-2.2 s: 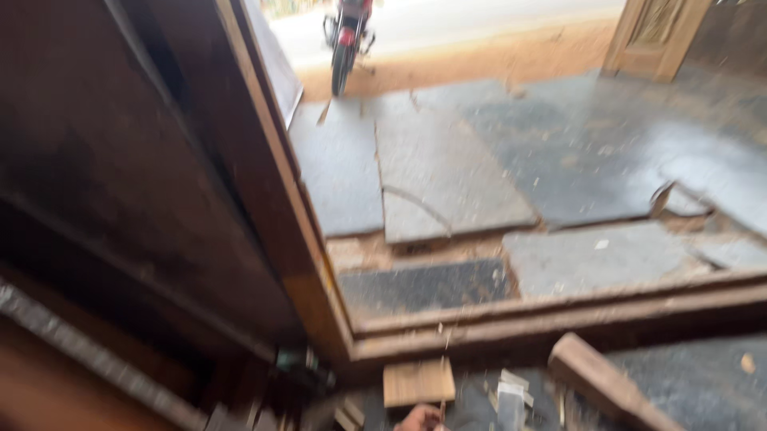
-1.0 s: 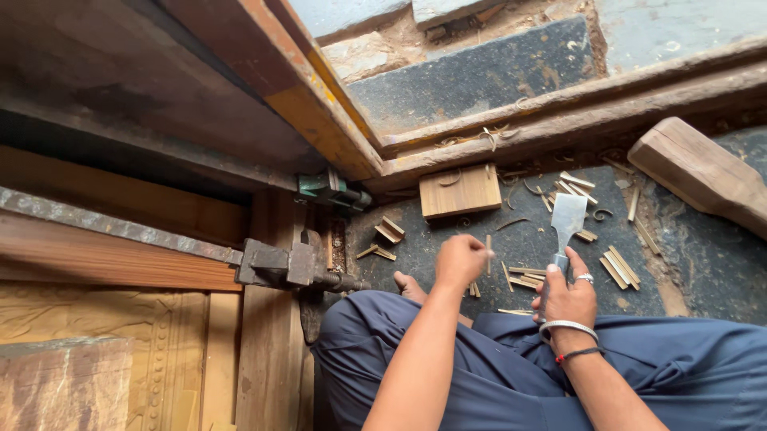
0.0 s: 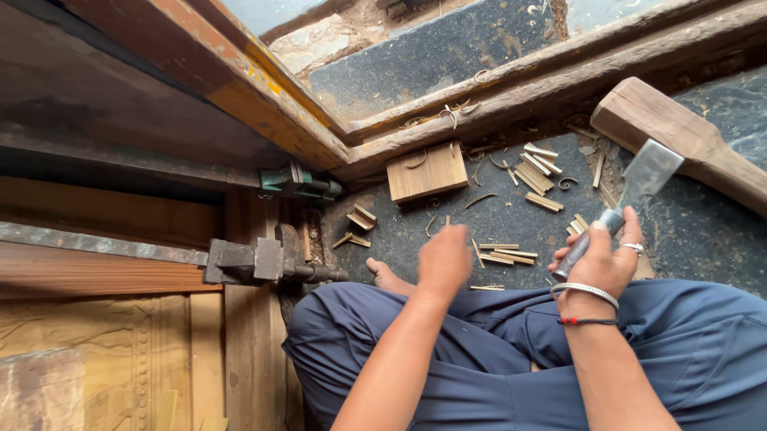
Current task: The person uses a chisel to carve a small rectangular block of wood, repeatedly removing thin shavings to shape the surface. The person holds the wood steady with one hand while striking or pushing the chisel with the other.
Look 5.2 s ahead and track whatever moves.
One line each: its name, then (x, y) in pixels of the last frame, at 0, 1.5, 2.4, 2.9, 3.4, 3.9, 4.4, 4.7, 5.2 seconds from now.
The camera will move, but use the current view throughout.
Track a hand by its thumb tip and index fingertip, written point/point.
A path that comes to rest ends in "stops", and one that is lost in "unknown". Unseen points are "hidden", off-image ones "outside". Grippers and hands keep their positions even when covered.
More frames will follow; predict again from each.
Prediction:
wide chisel with dark handle: (616, 213) (463, 225) (458, 179) (514, 215) (494, 214) (484, 225) (458, 242) (461, 244) (463, 246)
left hand: (463, 250)/(460, 239) (467, 210)/(458, 229) (462, 191)/(463, 195) (417, 167)/(421, 169) (438, 170)/(433, 173) (429, 166)/(426, 174) (461, 222)/(449, 231) (462, 221)/(452, 229) (433, 163)/(426, 179)
right hand: (595, 228)/(624, 206) (466, 243)/(469, 221) (468, 216)/(468, 212) (513, 225)/(520, 208) (491, 226)/(501, 211) (481, 237)/(494, 219) (457, 263)/(467, 242) stops

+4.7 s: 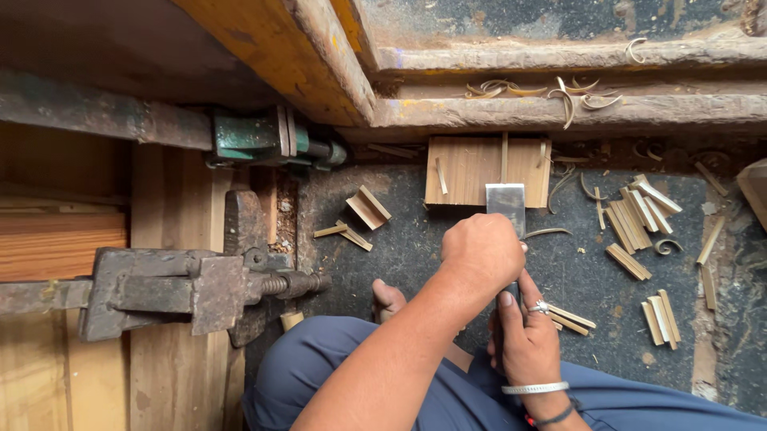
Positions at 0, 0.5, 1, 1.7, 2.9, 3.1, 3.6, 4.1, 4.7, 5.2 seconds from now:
wide chisel with dark handle: (508, 275) (509, 275) (514, 280) (517, 270) (654, 268) (618, 264) (543, 262) (508, 278) (512, 244) (532, 259)
left hand: (523, 249)/(500, 250) (515, 156)/(488, 171) (519, 164)/(481, 166) (524, 223)/(475, 172) (519, 160)/(496, 156) (511, 158)/(493, 162) (506, 157)/(496, 164) (520, 243)/(488, 246) (523, 207)/(501, 214) (555, 227)/(525, 246)
right hand: (504, 297)/(513, 267) (505, 303)/(515, 269) (512, 308)/(521, 273) (513, 299)/(523, 264) (651, 287)/(669, 255) (613, 283)/(629, 252) (542, 281)/(552, 249) (506, 305)/(515, 268) (510, 256)/(516, 227) (545, 278)/(534, 244)

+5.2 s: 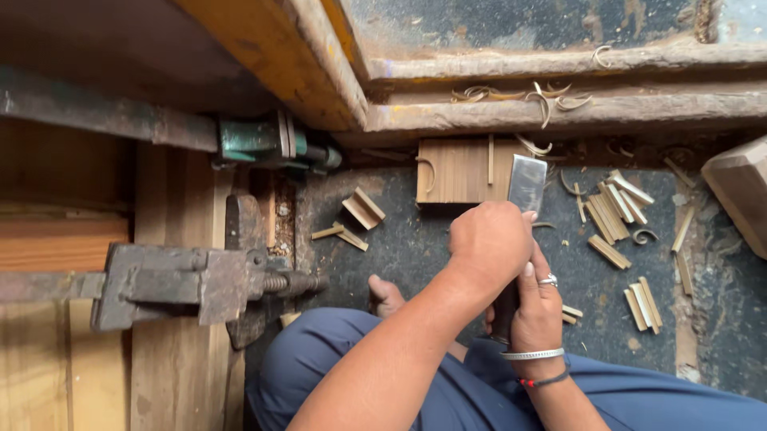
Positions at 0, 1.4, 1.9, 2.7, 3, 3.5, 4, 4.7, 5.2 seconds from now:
wide chisel with dark handle: (515, 245) (533, 257) (531, 259) (514, 269) (511, 266) (498, 223) (555, 256) (498, 267) (499, 234)
left hand: (534, 215)/(509, 235) (492, 166)/(484, 170) (500, 169)/(484, 172) (522, 239)/(494, 255) (519, 235)/(495, 251) (512, 188)/(492, 202) (503, 166)/(487, 165) (515, 246)/(493, 254) (512, 217)/(496, 220)
right hand: (527, 261)/(516, 231) (530, 274)/(539, 248) (526, 275)/(539, 250) (522, 288)/(516, 263) (516, 283)/(510, 257) (507, 232)/(502, 209) (565, 272)/(564, 246) (505, 288)/(505, 266) (504, 245)/(507, 225)

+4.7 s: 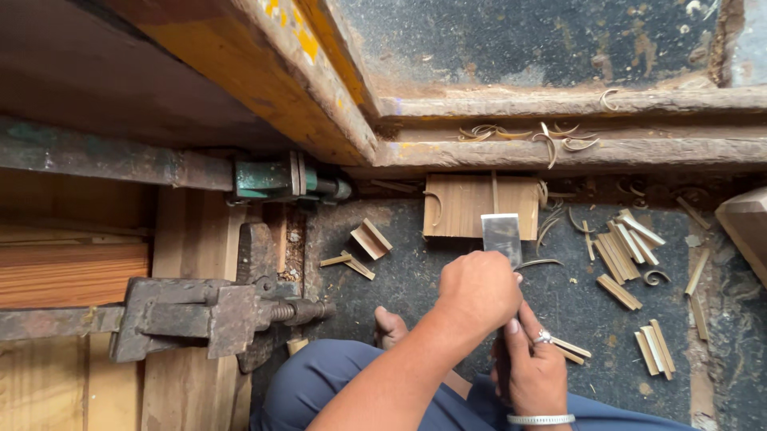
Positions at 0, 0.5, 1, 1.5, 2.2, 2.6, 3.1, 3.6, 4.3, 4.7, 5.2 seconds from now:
wide chisel with dark handle: (505, 299) (506, 265) (565, 259) (631, 355) (633, 359) (655, 369) (646, 365) (552, 293) (505, 313) (505, 305) (501, 249)
thin wooden peg: (495, 193) (495, 193) (495, 193) (521, 243) (505, 292) (503, 304) stops
thin wooden peg: (572, 347) (572, 347) (572, 347) (572, 347) (572, 347) (570, 346) (534, 217) (496, 194) stops
left hand: (521, 279)/(500, 286) (519, 249)/(503, 250) (504, 197)/(484, 194) (519, 248)/(506, 233) (506, 291)/(483, 279) (532, 323)/(532, 319) (513, 231)/(506, 221) (499, 201)/(488, 201) (517, 286)/(489, 292) (516, 278)/(495, 287) (515, 222)/(497, 232)
right hand: (511, 320)/(512, 297) (511, 277)/(515, 256) (573, 274)/(569, 247) (639, 391)/(642, 349) (632, 389)/(636, 346) (651, 398)/(660, 355) (638, 394)/(657, 356) (548, 314)/(559, 284) (508, 332)/(506, 302) (510, 324)/(509, 296) (508, 264)/(506, 235)

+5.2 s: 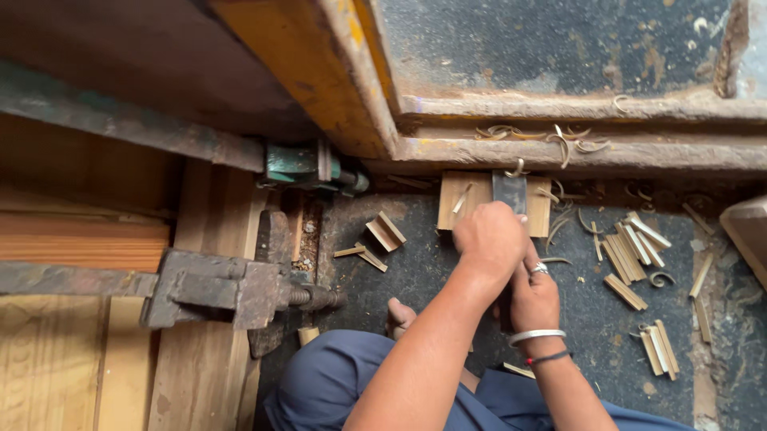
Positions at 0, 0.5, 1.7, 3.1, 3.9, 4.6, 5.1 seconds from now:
wide chisel with dark handle: (509, 245) (577, 281) (522, 302) (630, 316) (568, 299) (531, 306) (525, 293)
left hand: (524, 220)/(505, 229) (501, 202)/(484, 200) (528, 273)/(497, 278) (525, 193)/(508, 195) (523, 203)/(500, 211) (539, 266)/(503, 277) (534, 251)/(509, 263)
right hand: (516, 258)/(514, 232) (587, 301)/(584, 269) (529, 322)/(527, 296) (643, 329)/(648, 302) (576, 316)/(578, 288) (533, 325)/(538, 297) (525, 311)/(531, 282)

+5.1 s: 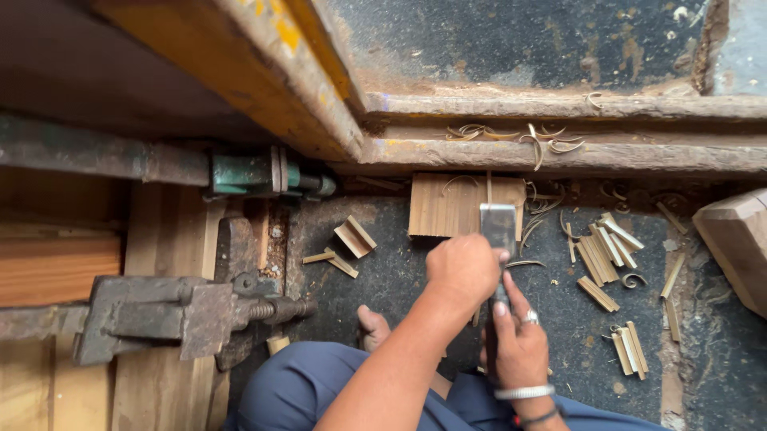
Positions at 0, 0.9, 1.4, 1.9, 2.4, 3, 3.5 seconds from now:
wide chisel with dark handle: (500, 291) (507, 289) (521, 255) (575, 323) (558, 314) (597, 307) outside
thin wooden peg: (489, 189) (489, 189) (489, 189) (486, 181) (518, 193) (486, 289) (490, 286)
left hand: (508, 249)/(484, 260) (516, 278)/(502, 283) (528, 220)/(505, 228) (496, 194)/(485, 193) (511, 196)/(509, 189) (475, 290)/(463, 283) (490, 278)/(465, 265)
right hand: (500, 309)/(506, 279) (513, 313)/(515, 299) (525, 274)/(528, 247) (572, 343)/(587, 315) (555, 328)/(567, 302) (597, 325)/(607, 295) outside

